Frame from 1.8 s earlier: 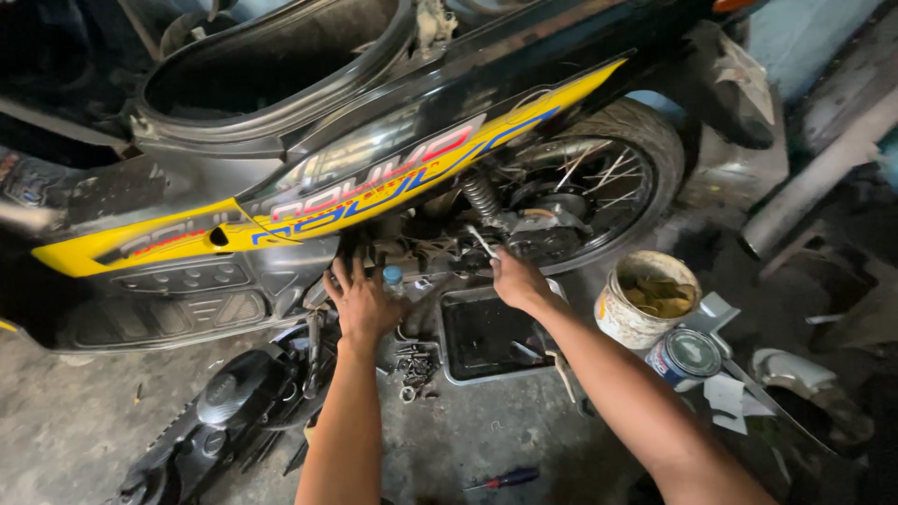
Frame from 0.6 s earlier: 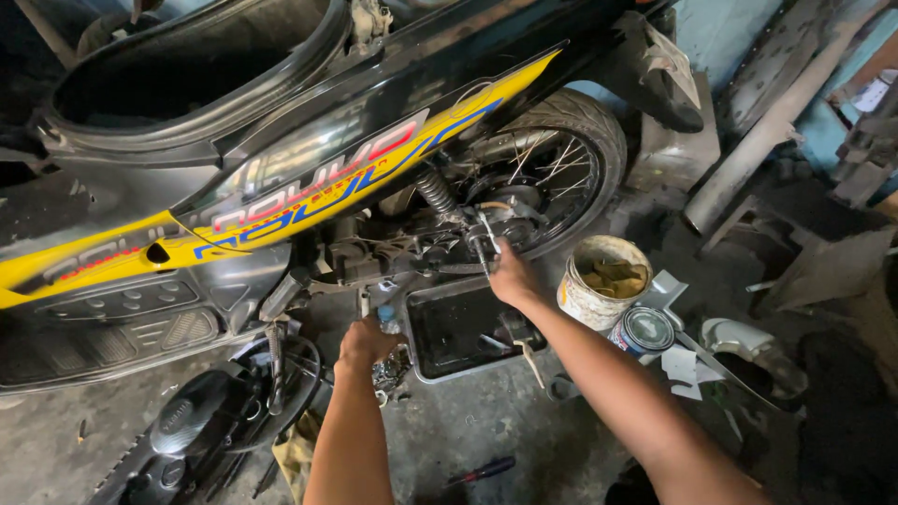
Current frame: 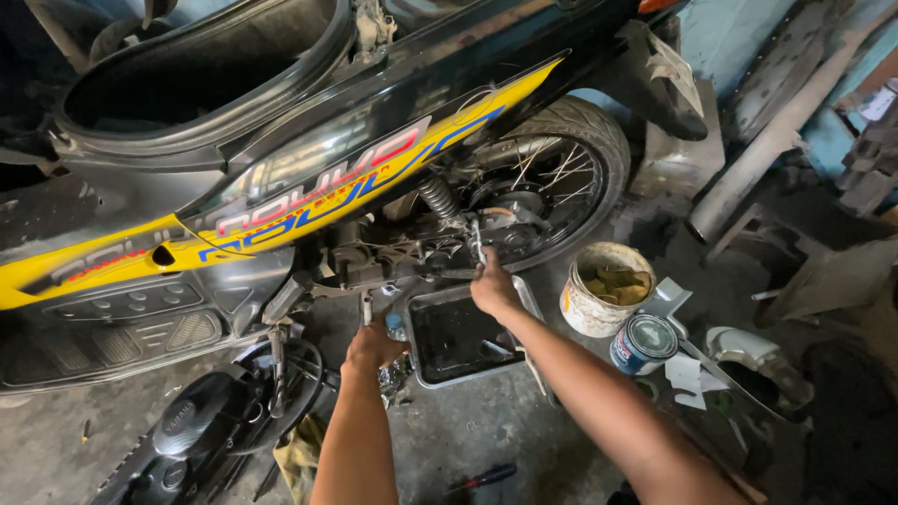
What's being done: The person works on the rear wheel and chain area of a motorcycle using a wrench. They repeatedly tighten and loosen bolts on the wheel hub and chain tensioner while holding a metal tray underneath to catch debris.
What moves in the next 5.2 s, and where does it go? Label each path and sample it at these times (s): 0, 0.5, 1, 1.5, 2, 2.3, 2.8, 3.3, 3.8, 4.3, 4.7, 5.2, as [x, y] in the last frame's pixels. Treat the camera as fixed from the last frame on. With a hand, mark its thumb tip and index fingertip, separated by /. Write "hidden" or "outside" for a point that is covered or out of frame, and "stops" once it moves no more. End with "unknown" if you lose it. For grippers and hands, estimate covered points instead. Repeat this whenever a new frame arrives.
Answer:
slim silver wrench: [478, 243] [476, 243] [497, 238] [498, 223] [493, 228] [504, 231] [482, 237] [489, 231] [487, 239] [526, 229] [509, 221] [526, 221]
small plastic bottle with blue cap: [396, 344] [390, 351] [384, 361] [383, 369] [388, 371] [381, 370] [398, 362] [397, 360] [406, 356] [402, 360] stops
left hand: [415, 346]/[388, 333] [406, 354]/[380, 333] [403, 358]/[376, 335] [403, 366]/[375, 345] [406, 370]/[380, 347] [395, 370]/[371, 357] [414, 362]/[393, 336] [416, 361]/[395, 336] [420, 356]/[397, 336] [414, 357]/[396, 337] [423, 357]/[400, 335] [414, 360]/[395, 340]
right hand: [481, 267]/[479, 254] [480, 266]/[476, 254] [523, 253]/[509, 240] [522, 232]/[508, 224] [521, 235]/[506, 229] [528, 243]/[521, 238] [494, 267]/[489, 251] [500, 248]/[498, 242] [498, 263]/[492, 261] [551, 244]/[541, 239] [531, 242]/[520, 242] [543, 238]/[544, 241]

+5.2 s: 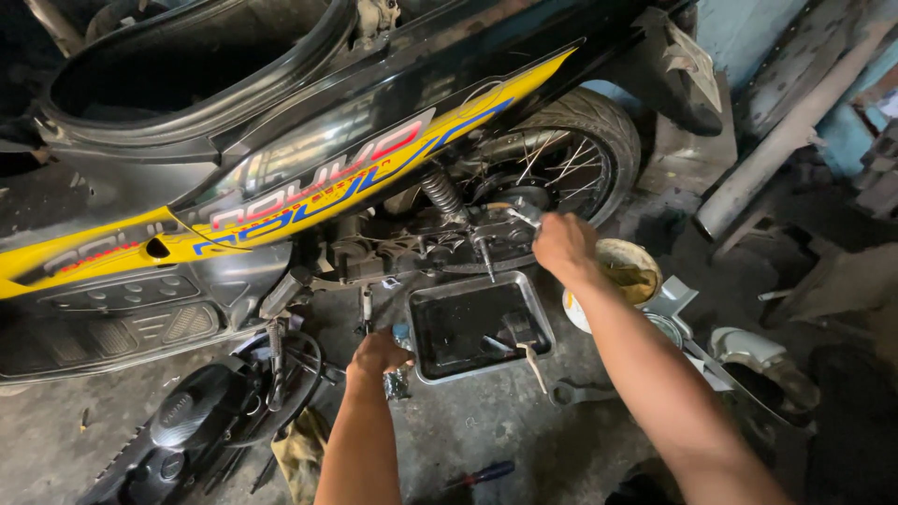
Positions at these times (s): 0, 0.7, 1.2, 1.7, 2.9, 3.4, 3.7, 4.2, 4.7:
slim silver wrench: [525, 217] [516, 228] [518, 226] [512, 227] [545, 218] [533, 216] [535, 217] [534, 216] [548, 215]
small plastic bottle with blue cap: [397, 361] [405, 359] [406, 358] [415, 347] [431, 340] stops
left hand: [411, 358]/[393, 337] [422, 355]/[398, 333] [423, 355]/[399, 330] [433, 346]/[412, 325] [448, 344]/[423, 324] stops
right hand: [543, 235]/[544, 238] [525, 250]/[525, 239] [527, 245]/[526, 245] [519, 250]/[518, 248] [553, 239]/[551, 236] [541, 240]/[538, 234] [542, 240]/[540, 233] [545, 239]/[541, 231] [553, 238]/[548, 235]

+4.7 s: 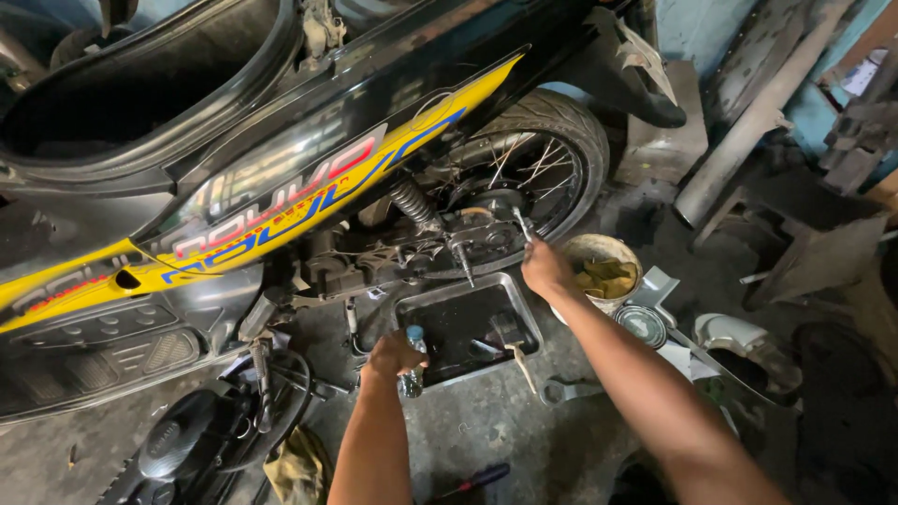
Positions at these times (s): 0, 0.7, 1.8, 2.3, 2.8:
slim silver wrench: [523, 227] [506, 223] [482, 238] [470, 238] [465, 234]
right hand: [529, 250]/[525, 246] [516, 250]/[512, 245] [489, 263]/[487, 264] [482, 259]/[481, 267] [472, 254]/[474, 252]

